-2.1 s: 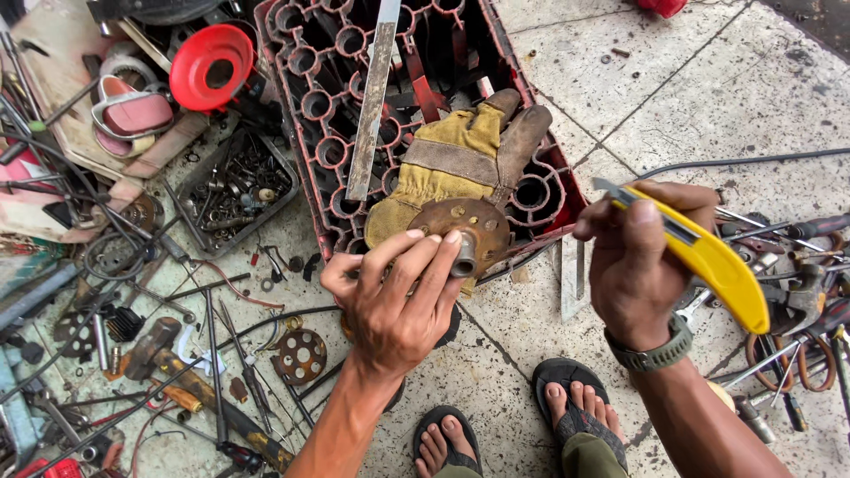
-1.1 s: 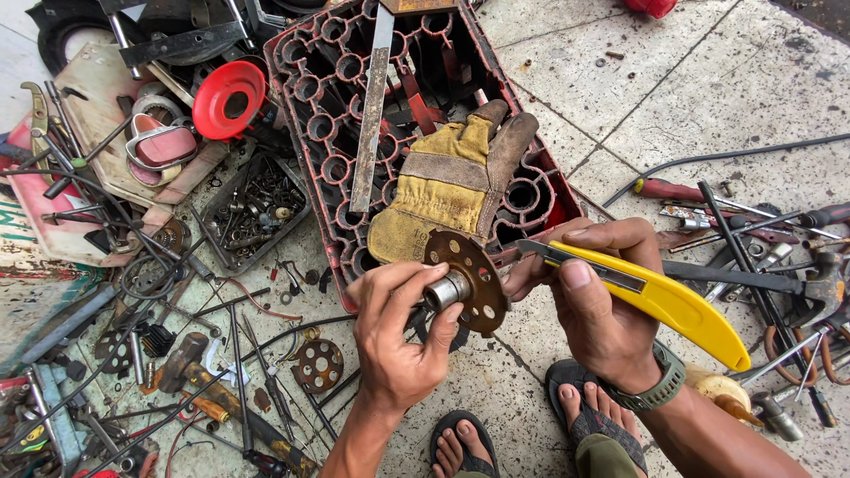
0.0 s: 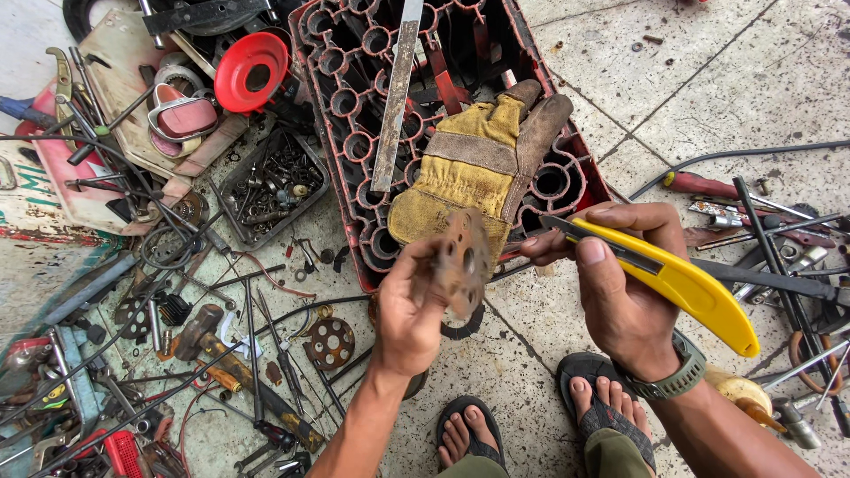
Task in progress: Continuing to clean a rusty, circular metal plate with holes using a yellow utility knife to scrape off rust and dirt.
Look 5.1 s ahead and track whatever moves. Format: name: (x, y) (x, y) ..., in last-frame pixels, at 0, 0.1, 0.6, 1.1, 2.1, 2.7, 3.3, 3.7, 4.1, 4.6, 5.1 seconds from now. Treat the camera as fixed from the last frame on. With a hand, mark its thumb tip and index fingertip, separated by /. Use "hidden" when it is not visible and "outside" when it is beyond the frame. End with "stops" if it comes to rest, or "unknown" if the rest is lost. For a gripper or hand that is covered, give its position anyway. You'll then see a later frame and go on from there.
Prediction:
rusty round metal plate with holes: (464, 263) (465, 253) (470, 252) (457, 238) (461, 226) (463, 226) (468, 219) stops
yellow utility knife: (664, 275) (665, 272) (622, 269) (639, 249) (561, 254) (565, 235) (570, 242) (569, 244) (564, 254) (527, 290) (535, 283)
left hand: (456, 283)/(451, 248) (454, 271)/(446, 244) (456, 262)/(461, 233) (459, 253)/(457, 228) (461, 236)/(473, 213) (460, 235)/(474, 214) (462, 227)/(480, 209) (462, 227)/(478, 208) (461, 226)/(478, 206) stops
right hand: (590, 240)/(600, 225) (592, 237)/(606, 219) (542, 261)/(552, 238) (563, 232)/(581, 214) (508, 242)/(514, 221) (514, 232)/(518, 222) (511, 230)/(521, 218) (509, 236)/(524, 226) (506, 242)/(514, 224) (508, 260)/(508, 246) (509, 255)/(512, 239)

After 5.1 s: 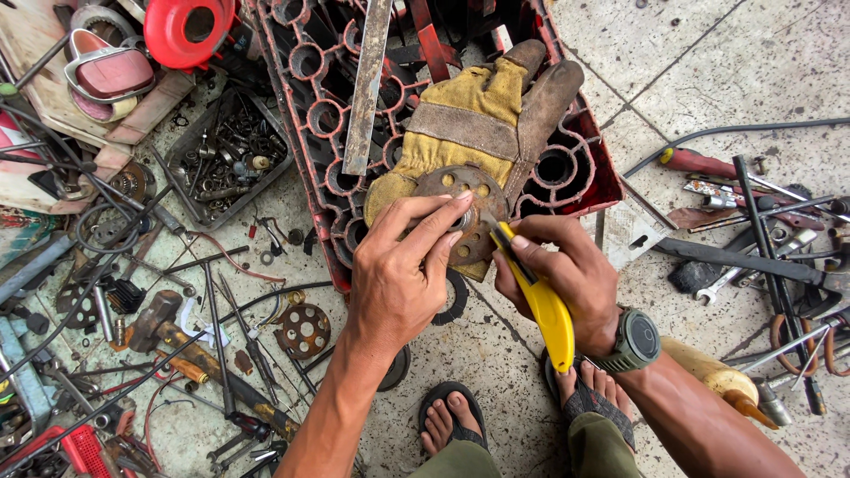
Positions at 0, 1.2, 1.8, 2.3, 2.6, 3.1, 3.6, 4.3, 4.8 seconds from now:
yellow utility knife: (535, 289) (529, 283) (611, 248) (594, 254) (597, 242) (584, 224) (596, 214) (587, 205) (586, 205)
left hand: (458, 225)/(472, 196) (459, 224)/(475, 192) (470, 228)/(473, 193) (476, 227)/(465, 197) (474, 224)/(451, 198) (468, 223)/(449, 197) (465, 218)/(451, 194) (435, 213)/(453, 189) (435, 216)/(454, 191)
right hand: (505, 254)/(510, 239) (499, 247)/(505, 238) (545, 223)/(569, 201) (524, 223)/(537, 205) (521, 211)/(539, 193) (510, 200)/(522, 187) (516, 208)/(549, 184) (511, 222)/(519, 196) (510, 214)/(513, 196)

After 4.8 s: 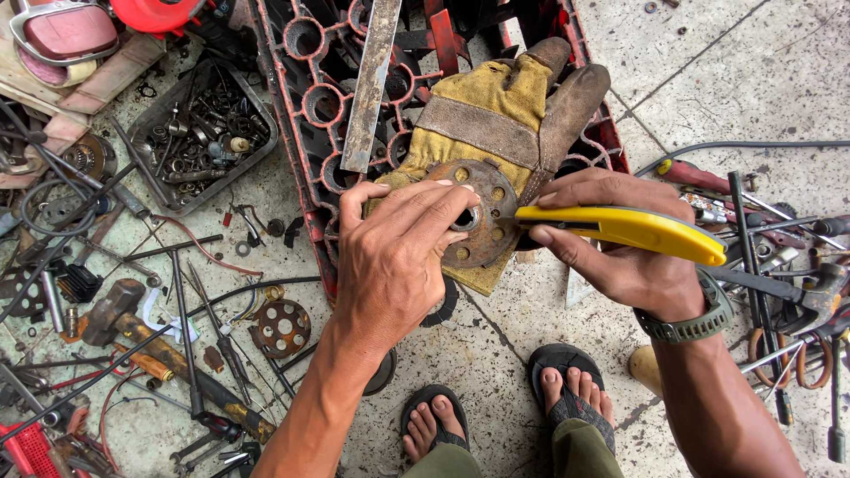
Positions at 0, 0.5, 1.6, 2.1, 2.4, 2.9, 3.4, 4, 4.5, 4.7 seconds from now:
yellow utility knife: (619, 227) (614, 230) (606, 233) (607, 229) (610, 218) (604, 230) (600, 247) (586, 271) stops
right hand: (533, 230)/(538, 210) (528, 236)/(533, 213) (519, 239)/(529, 213) (517, 232)/(531, 205) (517, 220)/(530, 197) (516, 235)/(526, 209) (516, 249)/(526, 223) (509, 250)/(535, 235) stops

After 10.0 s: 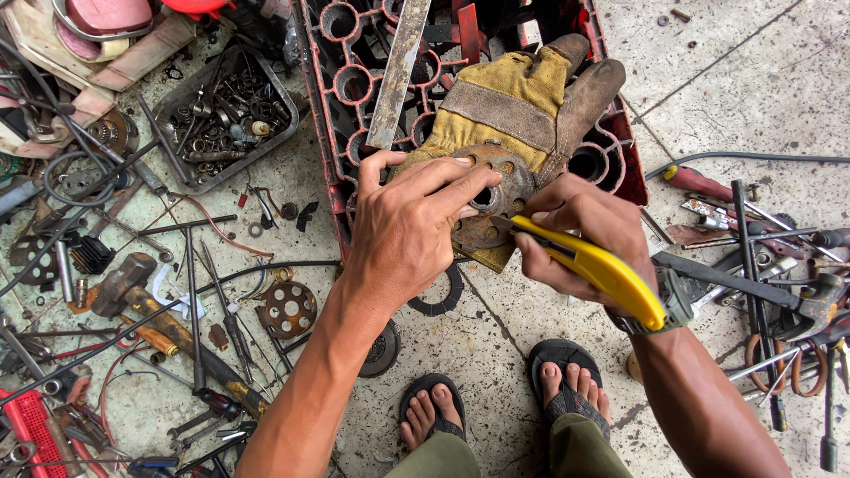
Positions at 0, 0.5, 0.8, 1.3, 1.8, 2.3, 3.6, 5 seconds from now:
yellow utility knife: (592, 264) (584, 271) (586, 270) (585, 274) (579, 275) (581, 273) (576, 274) (584, 279)

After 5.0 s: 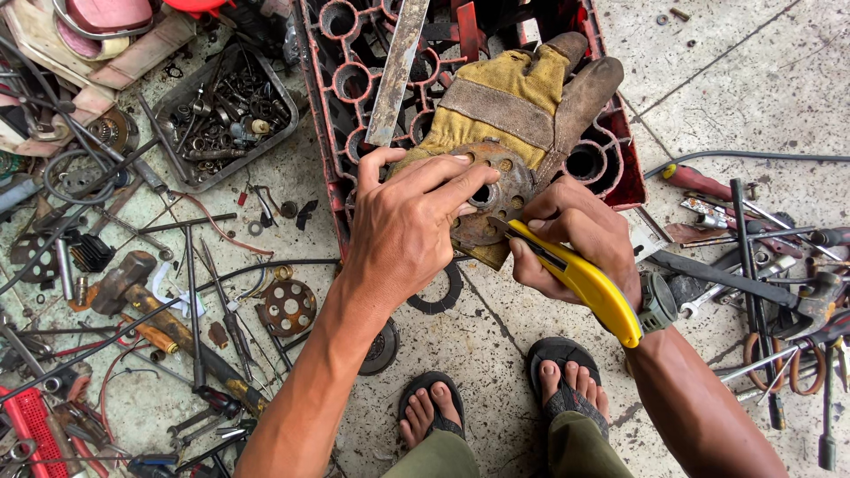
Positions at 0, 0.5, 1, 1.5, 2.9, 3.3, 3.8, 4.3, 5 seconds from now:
yellow utility knife: (580, 275) (579, 274) (591, 271) (594, 272) (601, 271) (604, 258) (608, 259) (602, 259) (596, 264)
right hand: (512, 242)/(543, 240) (512, 243)/(543, 241) (522, 236)/(555, 237) (524, 240)/(558, 238) (528, 240)/(565, 239) (531, 223)/(568, 222) (532, 224)/(566, 221) (526, 220)/(565, 218) (521, 232)/(562, 229)

